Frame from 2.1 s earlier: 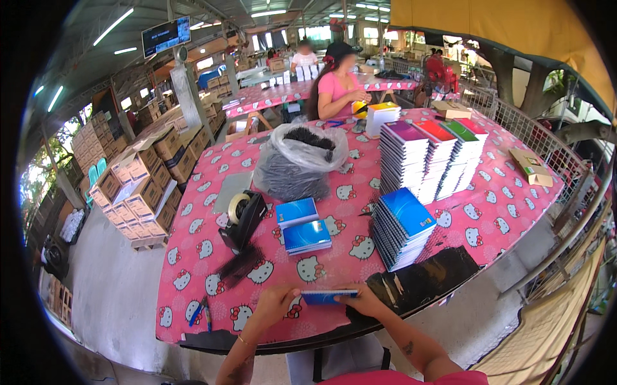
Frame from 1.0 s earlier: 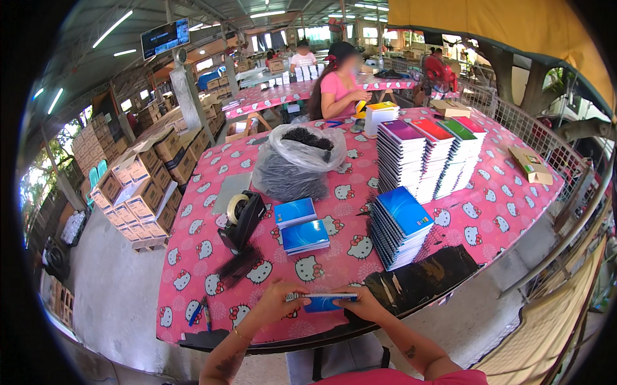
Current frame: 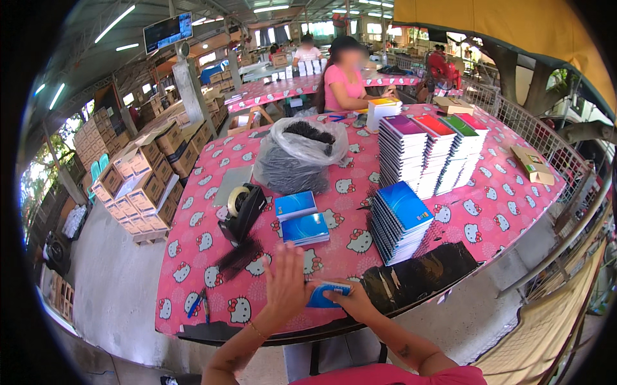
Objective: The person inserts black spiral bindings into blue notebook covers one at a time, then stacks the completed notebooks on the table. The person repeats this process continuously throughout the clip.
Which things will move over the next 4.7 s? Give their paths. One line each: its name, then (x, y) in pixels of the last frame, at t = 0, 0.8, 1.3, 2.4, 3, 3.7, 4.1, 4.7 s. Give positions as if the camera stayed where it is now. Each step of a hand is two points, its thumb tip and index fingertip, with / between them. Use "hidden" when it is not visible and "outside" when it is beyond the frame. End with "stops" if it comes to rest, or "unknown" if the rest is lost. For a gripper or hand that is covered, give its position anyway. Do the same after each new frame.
blue notebook: (324, 294) (328, 288) (332, 291) (331, 292) (342, 262) (400, 200) stops
blue notebook: (305, 227) (305, 227) (305, 227) (305, 227) (305, 227) (305, 227) (303, 228) (331, 282)
black spiral binding coil: (312, 281) (327, 284) (332, 287) (335, 283) (347, 257) (387, 207) stops
left hand: (323, 296)/(304, 266) (340, 304)/(324, 274) (336, 302)/(328, 278) (332, 288)/(332, 281) (348, 271)/(346, 257) (358, 192)/(355, 182) (297, 250)/(301, 237) (246, 262)/(242, 255)
right hand: (328, 295)/(325, 286) (329, 294)/(324, 283) (329, 298)/(325, 290) (346, 287)/(343, 281) (357, 274)/(364, 253) (404, 218)/(412, 196) (379, 245)/(382, 217) (341, 284)/(340, 272)

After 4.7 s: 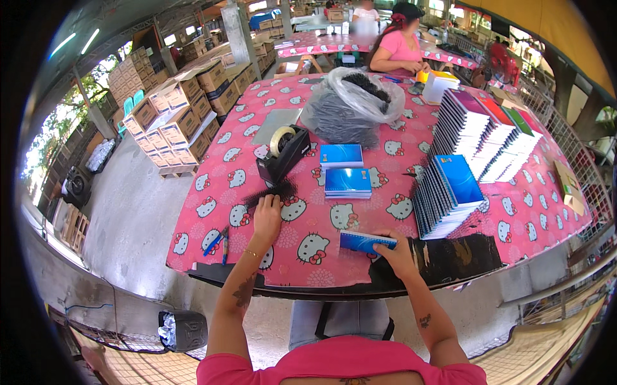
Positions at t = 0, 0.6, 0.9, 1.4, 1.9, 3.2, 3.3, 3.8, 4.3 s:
black spiral binding coil: (270, 196) (319, 227) (310, 226) (328, 231) (336, 236) (343, 230) (335, 228) (343, 225) (357, 229)
left hand: (280, 205)/(277, 197) (324, 233)/(323, 231) (317, 227)/(314, 223) (330, 235)/(329, 228) (341, 242)/(343, 229) (351, 254)/(345, 226) (353, 266)/(343, 231) (352, 262)/(343, 228) (365, 261)/(354, 222)
right hand: (374, 247)/(375, 234) (370, 248)/(366, 236) (370, 249)/(366, 236) (370, 248)/(366, 236) (372, 254)/(368, 243) (368, 251)/(365, 237) (367, 249)/(363, 235) (359, 249)/(355, 233) (359, 248)/(360, 223)

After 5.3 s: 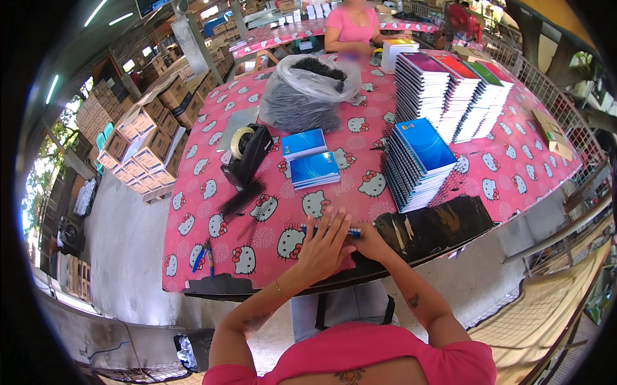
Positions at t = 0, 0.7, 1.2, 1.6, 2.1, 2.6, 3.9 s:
blue notebook: (348, 233) (353, 236) (350, 236) (346, 238) (373, 156) (430, 143) (425, 142)
blue notebook: (313, 167) (313, 167) (313, 167) (313, 167) (313, 167) (313, 167) (341, 224)
black spiral binding coil: (348, 229) (355, 227) (351, 227) (348, 229) (372, 145) (415, 146) (410, 146)
black spiral binding coil: (247, 228) (247, 228) (247, 228) (247, 228) (247, 228) (247, 228) (250, 206)
left hand: (351, 241)/(348, 220) (348, 235)/(348, 224) (346, 236)/(347, 225) (344, 237)/(344, 226) (363, 182)/(373, 168) (397, 160)/(411, 150) (265, 213)/(260, 203)
right hand: (343, 238)/(340, 231) (363, 231)/(360, 227) (356, 230)/(357, 226) (353, 232)/(356, 230) (423, 200)/(437, 180) (460, 168)/(479, 147) (349, 225)/(346, 214)

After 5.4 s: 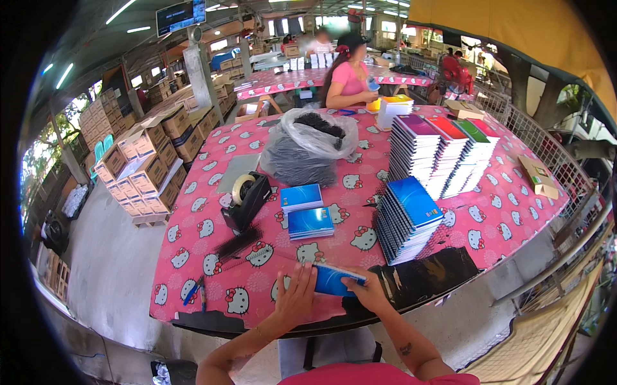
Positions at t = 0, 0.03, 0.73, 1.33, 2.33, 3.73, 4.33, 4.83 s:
blue notebook: (336, 281) (336, 281) (336, 281) (332, 286) (335, 281) (321, 287) stops
black spiral binding coil: (294, 263) (292, 259) (322, 265) (327, 274) (332, 273) (322, 280) stops
left hand: (323, 289)/(308, 263) (323, 294)/(309, 268) (335, 287)/(317, 255) (318, 275)/(319, 269) (330, 280)/(323, 260) (314, 284)/(311, 279) (319, 283)/(316, 276) (318, 282)/(316, 276)
right hand: (342, 280)/(338, 269) (342, 281)/(338, 270) (336, 281)/(332, 269) (338, 286)/(334, 276) (337, 284)/(332, 272) (328, 287)/(326, 277) stops

